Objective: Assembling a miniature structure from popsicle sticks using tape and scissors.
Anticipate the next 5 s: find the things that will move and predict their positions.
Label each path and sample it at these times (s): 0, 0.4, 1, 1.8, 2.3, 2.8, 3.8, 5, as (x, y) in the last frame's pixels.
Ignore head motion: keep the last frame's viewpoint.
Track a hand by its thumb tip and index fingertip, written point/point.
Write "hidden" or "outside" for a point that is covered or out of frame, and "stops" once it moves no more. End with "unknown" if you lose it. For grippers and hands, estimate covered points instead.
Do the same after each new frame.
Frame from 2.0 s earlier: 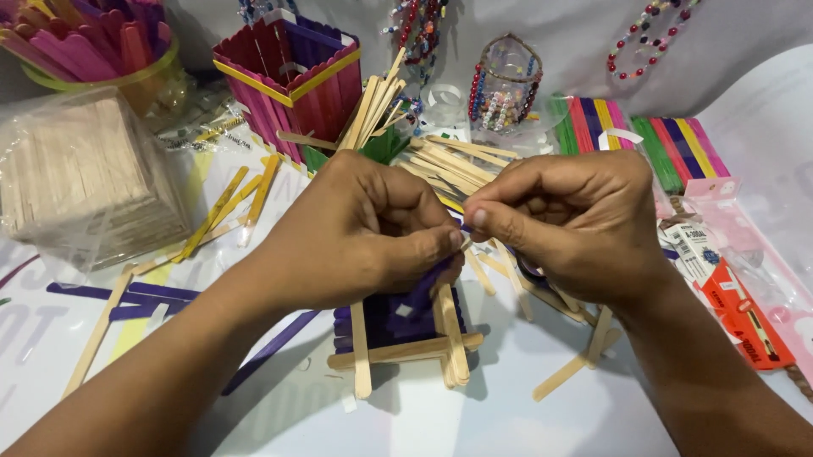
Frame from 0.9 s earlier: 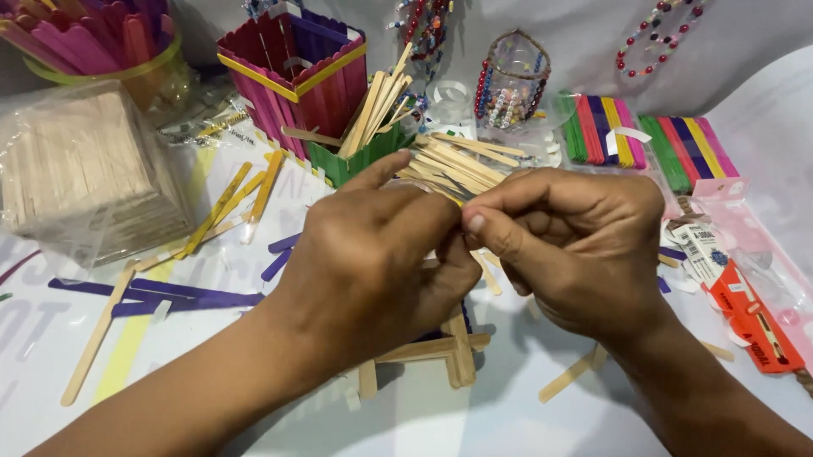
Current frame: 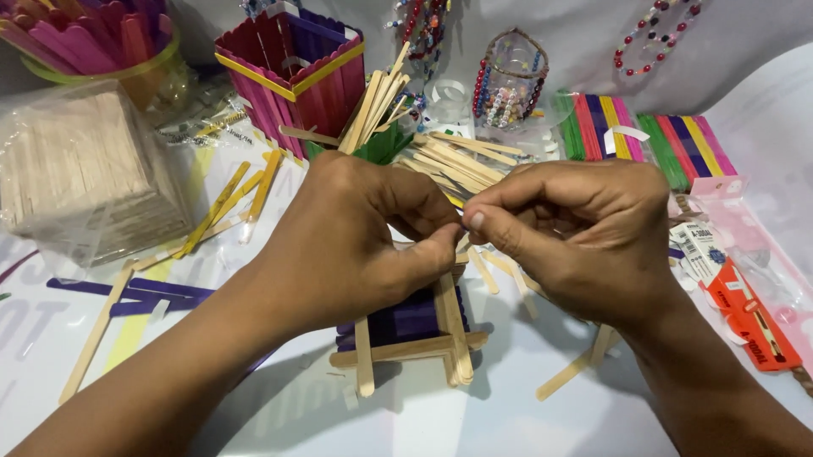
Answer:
purple popsicle stick with tape pieces: hidden (439, 305) (442, 305) (422, 305) (422, 299) (430, 288) (459, 248) (449, 240)
left hand: (454, 230)/(443, 254) (469, 250)/(459, 273) (472, 259)/(476, 261) (472, 261)/(478, 263) (473, 267)/(477, 263) (470, 244)/(471, 249) (477, 214)/(470, 215) (464, 198)/(467, 191)
right hand: (466, 210)/(474, 206) (478, 234)/(482, 221) (496, 243)/(491, 230) (495, 251)/(492, 241) (500, 253)/(490, 246) (504, 235)/(487, 226) (468, 212)/(474, 171) (471, 201)/(482, 196)

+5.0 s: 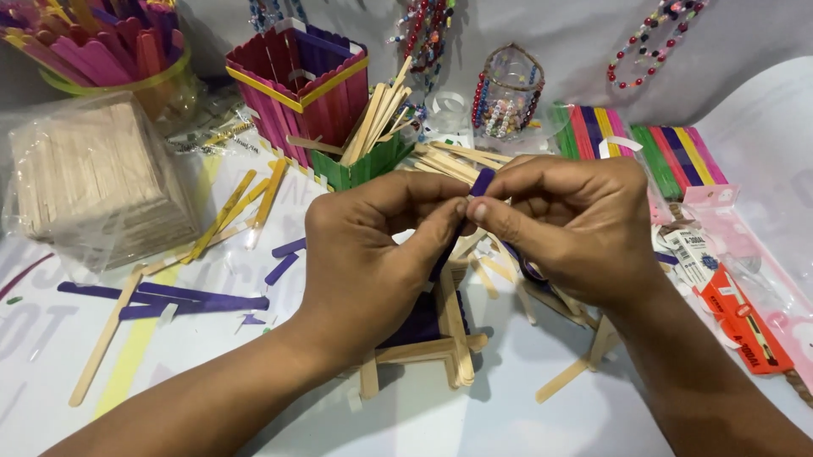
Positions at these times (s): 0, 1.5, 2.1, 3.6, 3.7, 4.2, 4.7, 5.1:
purple popsicle stick with tape pieces: (450, 246) (461, 224) (435, 261) (471, 212) (471, 215) (464, 213) (465, 218) (475, 214)
left hand: (464, 206)/(467, 199) (453, 227)/(451, 235) (458, 220)/(461, 215) (472, 211)/(473, 205) (473, 212)/(471, 207) (464, 219)/(455, 225) (467, 225)/(451, 222) (471, 215)/(475, 208)
right hand: (470, 209)/(481, 204) (469, 219)/(479, 232) (483, 219)/(483, 207) (482, 193)/(489, 210) (480, 196)/(490, 212) (466, 222)/(474, 217) (471, 225)/(481, 226) (481, 214)/(488, 213)

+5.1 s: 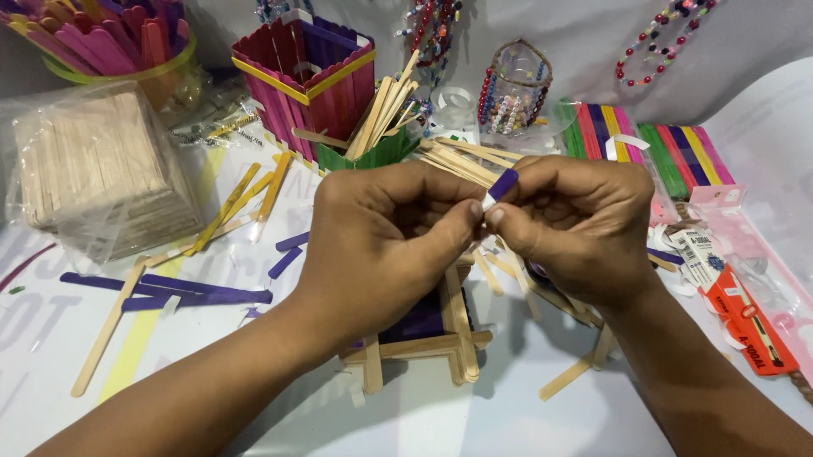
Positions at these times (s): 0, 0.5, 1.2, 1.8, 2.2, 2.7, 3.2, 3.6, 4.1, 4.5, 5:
purple popsicle stick with tape pieces: (484, 209) (491, 199) (487, 224) (467, 264) (452, 275) (493, 232) (435, 145) (475, 189) (481, 272) (466, 302) (460, 296)
left hand: (481, 209)/(485, 203) (480, 217)/(486, 212) (481, 234)/(479, 234) (476, 232)/(479, 237) (480, 243)/(490, 250) (496, 256)/(502, 227) (446, 158)/(434, 164) (406, 152)/(425, 97) (483, 263)/(485, 267) (490, 248)/(493, 258) (492, 258)/(490, 262)
right hand: (489, 210)/(497, 208) (492, 205)/(509, 201) (488, 236)/(485, 193) (498, 214)/(493, 191) (530, 216)/(523, 198) (534, 176)/(532, 151) (488, 207)/(486, 175) (553, 191)/(558, 161) (534, 239)/(529, 204) (510, 229)/(518, 224) (500, 237)/(512, 232)

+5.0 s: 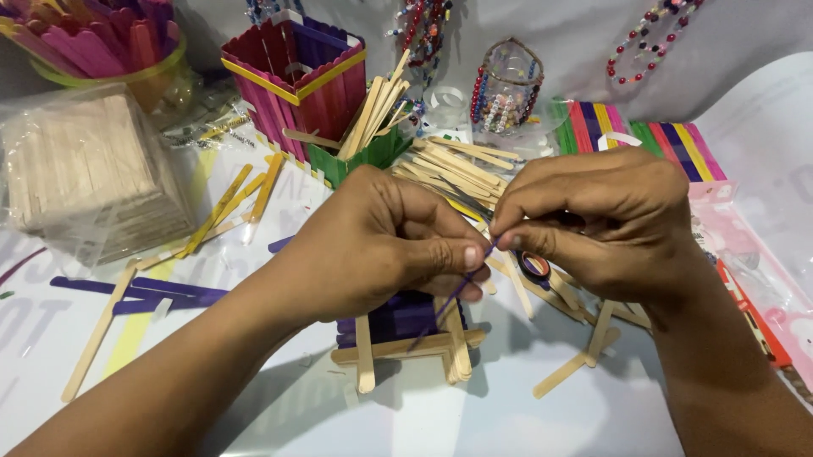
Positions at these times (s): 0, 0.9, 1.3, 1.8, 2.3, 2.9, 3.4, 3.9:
purple popsicle stick with tape pieces: (453, 296) (443, 283) (454, 292) (481, 236) (428, 295) (418, 213) (400, 254) (397, 266)
left hand: (484, 257)/(483, 261) (481, 253)/(476, 260) (458, 264)/(469, 268) (459, 253)/(463, 256) (467, 231)/(454, 237) (209, 154)/(200, 192) (297, 270)/(268, 284) (336, 291)/(287, 291)
right hand: (492, 236)/(504, 231) (484, 226)/(498, 220) (489, 260)/(488, 246) (490, 231)/(498, 218) (502, 237)/(504, 229) (496, 216)/(500, 195) (473, 252)/(468, 228) (457, 268)/(450, 251)

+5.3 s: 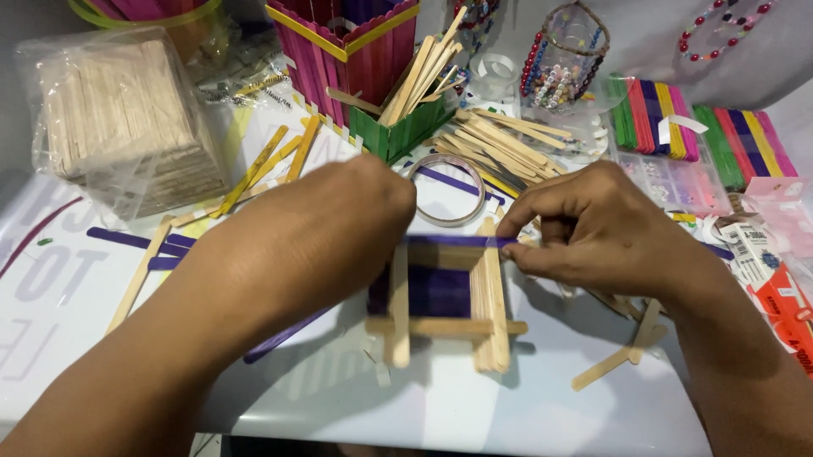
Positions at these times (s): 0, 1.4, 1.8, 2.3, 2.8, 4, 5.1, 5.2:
purple popsicle stick with tape pieces: (447, 240) (451, 224) (453, 234) (463, 233) (465, 235) (452, 238) (471, 238) (471, 238)
square popsicle stick structure with purple base: (438, 294) (448, 276) (462, 284) (462, 285) (463, 288) stops
left hand: (342, 215)/(355, 246) (390, 233)/(347, 238) (401, 252)/(370, 253) (352, 228)/(364, 222) (364, 230)/(387, 261) (408, 253)/(363, 255) (272, 166)/(260, 184) (297, 178)/(287, 192)
right hand: (509, 257)/(501, 243) (525, 241)/(509, 215) (473, 245)/(458, 231) (571, 200)/(549, 174) (534, 238)/(514, 230) (462, 250)/(462, 242) (602, 187)/(591, 177) (588, 198)/(579, 185)

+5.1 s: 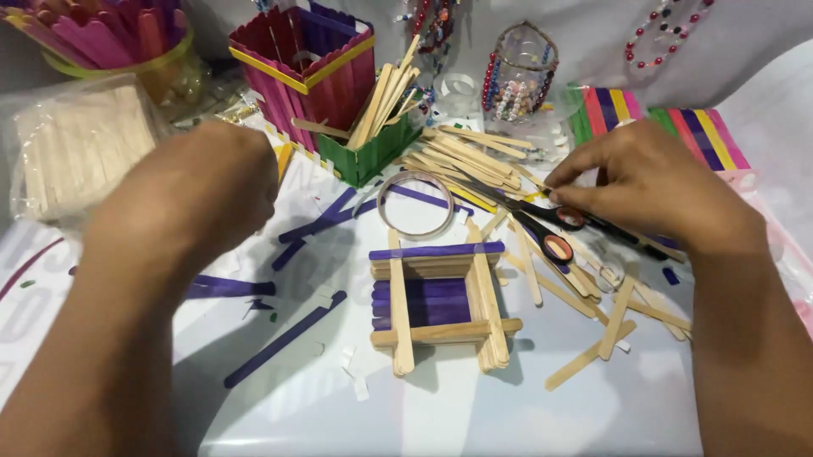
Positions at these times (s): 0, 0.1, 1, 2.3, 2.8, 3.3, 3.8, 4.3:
purple popsicle stick: (328, 222) (328, 222) (265, 205) (281, 94) (294, 189) (374, 150) (381, 100) (388, 153)
thin roll of tape: (415, 206) (415, 206) (358, 207) (281, 175) (285, 170) (463, 205) (475, 189) (439, 262)
left hand: (243, 198)/(232, 216) (270, 207)/(261, 221) (231, 213)/(232, 213) (272, 121)/(279, 137) (246, 201)/(258, 211) (393, 227)/(400, 219) (410, 160)/(410, 128) (428, 174)/(402, 165)
right hand: (559, 195)/(549, 185) (547, 205)/(540, 193) (534, 212)/(522, 194) (517, 189)/(517, 171) (527, 187)/(525, 167) (553, 189)/(528, 107) (585, 185)/(548, 136) (507, 335)/(470, 302)

